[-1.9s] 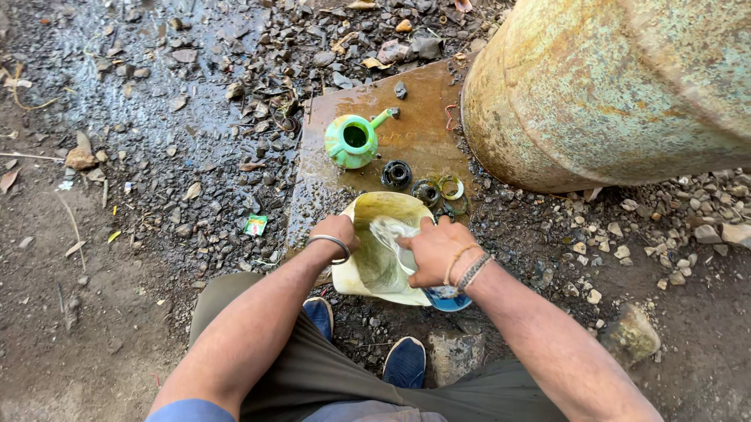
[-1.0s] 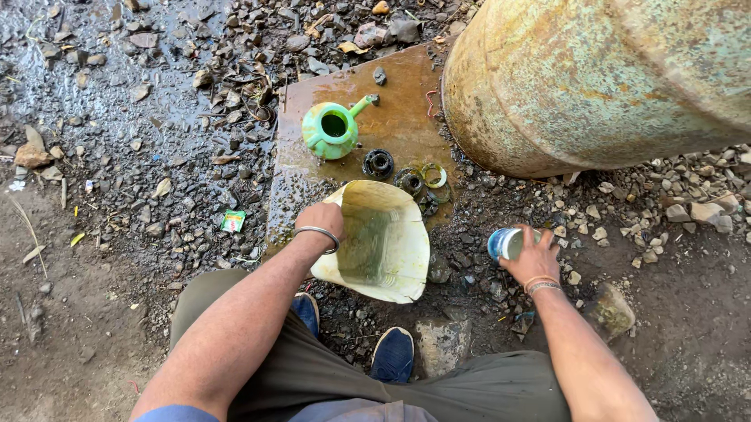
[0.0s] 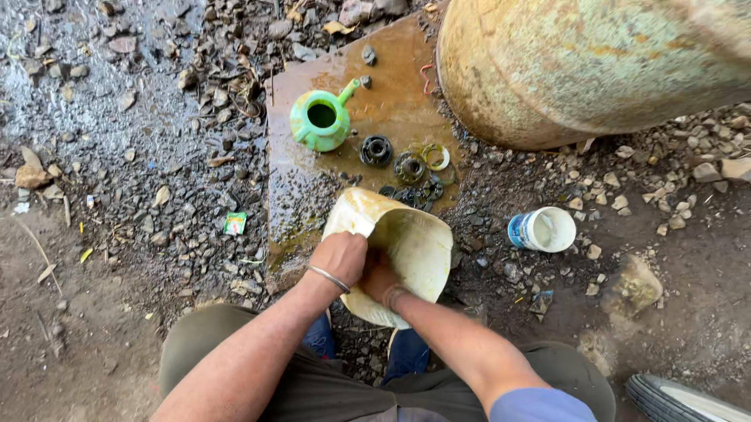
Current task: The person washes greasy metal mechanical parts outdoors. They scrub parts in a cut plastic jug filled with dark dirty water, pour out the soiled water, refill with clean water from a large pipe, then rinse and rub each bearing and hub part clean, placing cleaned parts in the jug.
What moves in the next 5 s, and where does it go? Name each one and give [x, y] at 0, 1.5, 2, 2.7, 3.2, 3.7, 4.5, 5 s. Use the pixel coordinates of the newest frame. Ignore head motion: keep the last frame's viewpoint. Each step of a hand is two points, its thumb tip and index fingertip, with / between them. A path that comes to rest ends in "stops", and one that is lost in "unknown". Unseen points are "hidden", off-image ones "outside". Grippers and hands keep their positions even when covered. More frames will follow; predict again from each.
cut cream plastic jug: [390, 253] [406, 197] [429, 231] [446, 266] [444, 280] [444, 289] [444, 295] [344, 198]
left hand: [354, 252]/[352, 254] [356, 185]/[349, 190] [368, 204]/[365, 202] [358, 169]/[345, 171] [355, 169]/[342, 169] [349, 167]/[335, 169] [348, 172]/[333, 174] [330, 180]/[311, 181]
right hand: [358, 271]/[360, 255] [442, 259]/[420, 248] [476, 291]/[444, 274] [464, 273]/[451, 252] [460, 264]/[453, 240] [448, 252]/[442, 233] [447, 247]/[440, 234] [380, 256]/[362, 249]

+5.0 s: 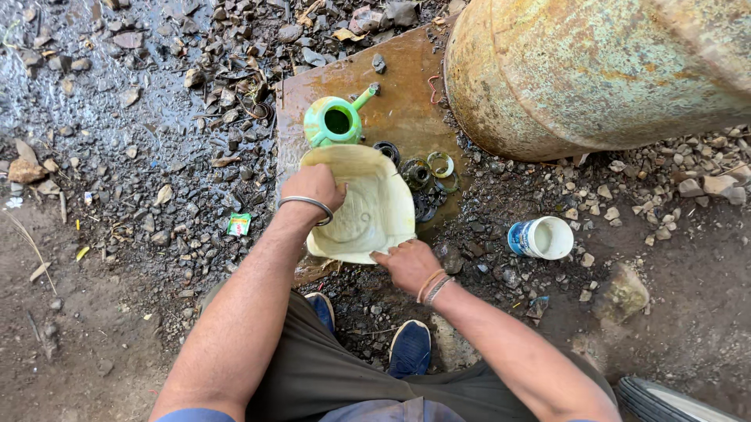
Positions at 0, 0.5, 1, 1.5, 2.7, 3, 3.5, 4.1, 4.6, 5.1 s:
cut cream plastic jug: [358, 204] [356, 221] [342, 217] stops
perforated metal ring plate with wire ring: [415, 207] [415, 207] [415, 207] [415, 207] [441, 209] [450, 205] [451, 201] [472, 212] [467, 231] [465, 230]
left hand: [345, 186]/[325, 186] [347, 188]/[325, 187] [420, 331]/[407, 313] [397, 334]/[394, 320] [409, 328]/[407, 315] [441, 270]/[418, 255] [432, 186]/[449, 192] [464, 194]/[483, 204] [453, 215]/[465, 220] [450, 210]/[463, 216]
right hand: [390, 262]/[372, 254] [496, 251]/[489, 245] [438, 230]/[437, 214] [406, 229]/[413, 196] [457, 204]/[447, 204] [465, 191]/[457, 204] [460, 193]/[446, 198] [490, 240]/[495, 198] [560, 223]/[536, 206] [526, 264]/[539, 246]

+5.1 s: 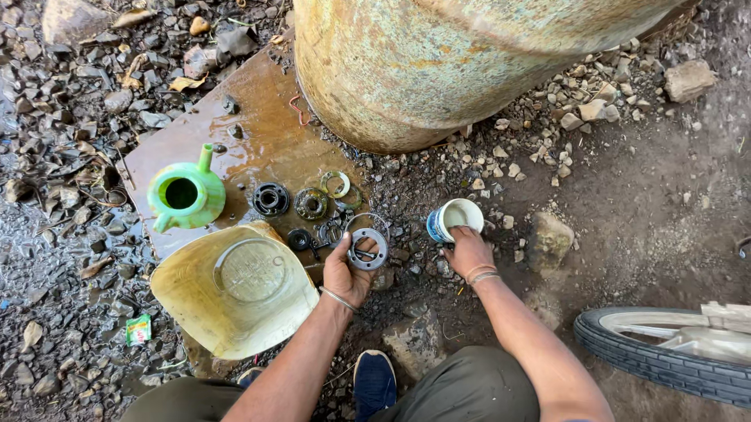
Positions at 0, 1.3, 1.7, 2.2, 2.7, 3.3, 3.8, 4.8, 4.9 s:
blue and white plastic cup: [455, 222] [480, 360] [411, 89] [455, 74] [462, 95] hidden outside hidden hidden
perforated metal ring plate with wire ring: [367, 247] [294, 188] outside [292, 16] outside [273, 39] [339, 190] [324, 301] [319, 299]
left hand: [345, 233]/[362, 234] [213, 135]/[270, 152] outside [297, 6]/outside outside [260, 13]/[263, 11] [329, 183]/[331, 176] [321, 291]/[322, 283] [313, 283]/[314, 270]
right hand: [445, 252]/[451, 230] outside [523, 164]/[501, 141] [410, 62]/[426, 44] [309, 46]/outside unknown

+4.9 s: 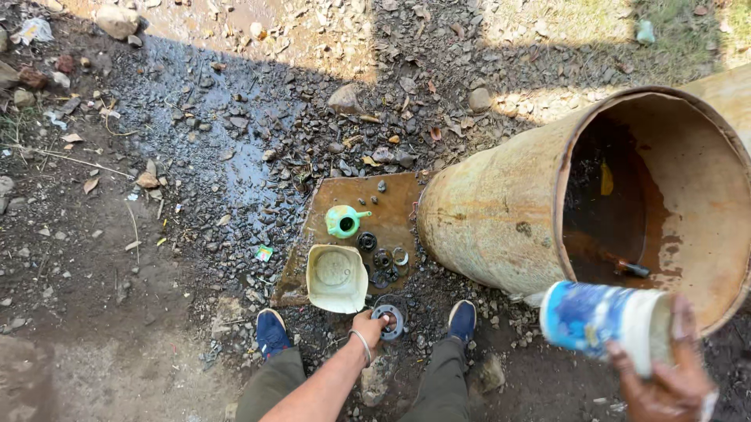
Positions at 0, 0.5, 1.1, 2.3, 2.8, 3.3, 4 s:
blue and white plastic cup: [608, 325] [421, 316] [407, 339] [413, 352] [492, 347] [565, 254] hidden
perforated metal ring plate with wire ring: [387, 321] [391, 288] hidden hidden [403, 287] [404, 304] [416, 331]
left hand: [390, 315]/[392, 310] [394, 279]/[385, 276] [396, 296]/[393, 293] [390, 308]/[388, 311] [403, 279]/[403, 276] [406, 295]/[405, 293] [418, 319]/[417, 320]
right hand: [605, 344]/[625, 320] [415, 335]/[416, 327] [402, 352]/[400, 349] [401, 353]/[404, 346] [490, 341]/[498, 340] [555, 261]/[569, 229] [511, 222]/[519, 215]

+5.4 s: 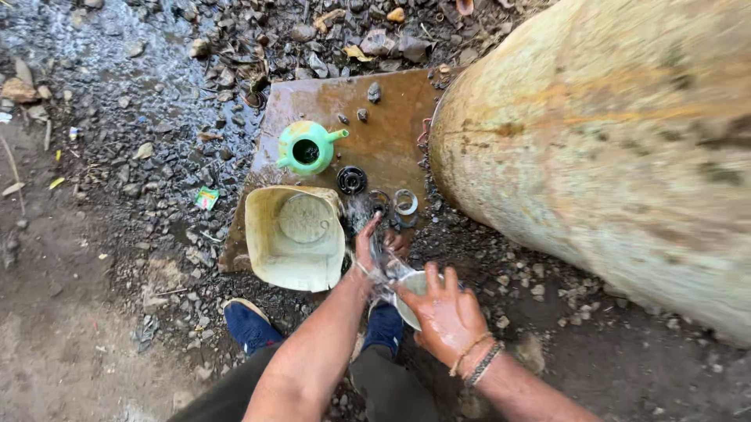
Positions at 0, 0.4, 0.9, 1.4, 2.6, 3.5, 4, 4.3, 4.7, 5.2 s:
blue and white plastic cup: [418, 300] [434, 275] [424, 258] [450, 274] [411, 294] [410, 293] [433, 280] [434, 288] [431, 287] [426, 295]
perforated metal ring plate with wire ring: [383, 252] [384, 238] [291, 235] [297, 235] stops
small metal sleeve: hidden hidden [353, 259] [353, 259] [377, 265] [395, 252] [368, 242] [347, 235] [321, 226] [321, 226]
notched dark metal hub: [389, 228] [389, 228] [389, 228] [389, 228] [389, 228] [389, 228] [389, 228] [389, 228] [389, 228] [407, 256]
left hand: [378, 207]/[395, 222] [403, 215]/[381, 230] [294, 237]/[291, 234] [336, 226]/[328, 216] [376, 251]/[380, 256] [400, 252]/[399, 245] [301, 227]/[288, 215] [310, 218]/[297, 217] [401, 249]/[387, 235] [405, 239]/[414, 243]
right hand: [424, 341]/[393, 283] [428, 299]/[423, 248] [419, 276]/[419, 233] [442, 290]/[449, 253] [411, 323]/[396, 282] [411, 320]/[396, 281] [427, 303]/[419, 259] [428, 313]/[421, 267] [424, 313]/[415, 267] [422, 320]/[409, 280]

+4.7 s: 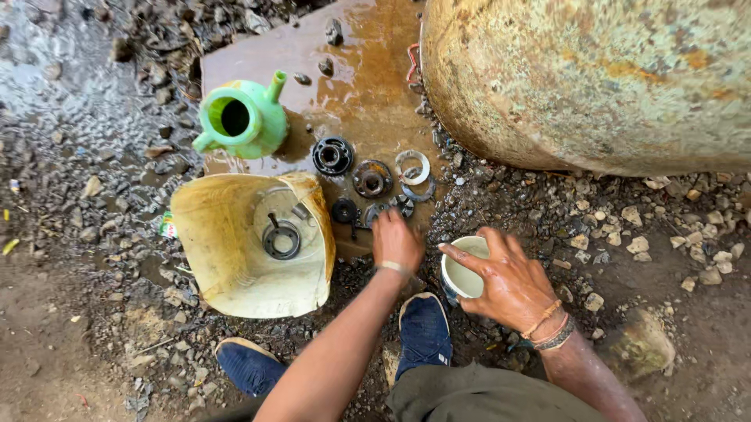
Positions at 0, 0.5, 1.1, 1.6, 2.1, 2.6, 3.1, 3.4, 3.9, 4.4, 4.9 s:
blue and white plastic cup: [468, 268] [464, 282] [456, 274] [456, 272] [461, 273] [458, 263] [465, 252] [472, 259] [473, 271] [461, 284] [459, 282]
notched dark metal hub: [402, 206] [431, 234] [430, 230] [437, 228] [436, 248] [382, 240] [315, 220] [287, 211] stops
small dark bolt: [354, 231] [354, 231] [354, 231] [354, 231] [354, 231] [354, 231] [354, 231] [354, 231] [361, 226] [367, 221] hidden
left hand: [418, 227]/[395, 213] [421, 212]/[435, 215] [444, 238]/[437, 213] [429, 220]/[429, 209] [439, 221]/[433, 228] [390, 252]/[390, 233] [258, 212]/[253, 210] [301, 218]/[297, 226] [371, 228]/[352, 208] [366, 225]/[353, 208] [368, 225]/[361, 216]
right hand: [467, 309]/[437, 244] [467, 321]/[434, 265] [463, 312]/[428, 258] [466, 310]/[429, 257] [469, 309]/[431, 255] [459, 308]/[424, 237] [463, 290]/[437, 225] [475, 298]/[444, 233] [474, 312]/[443, 247] [466, 325]/[427, 263] [465, 322]/[425, 262]

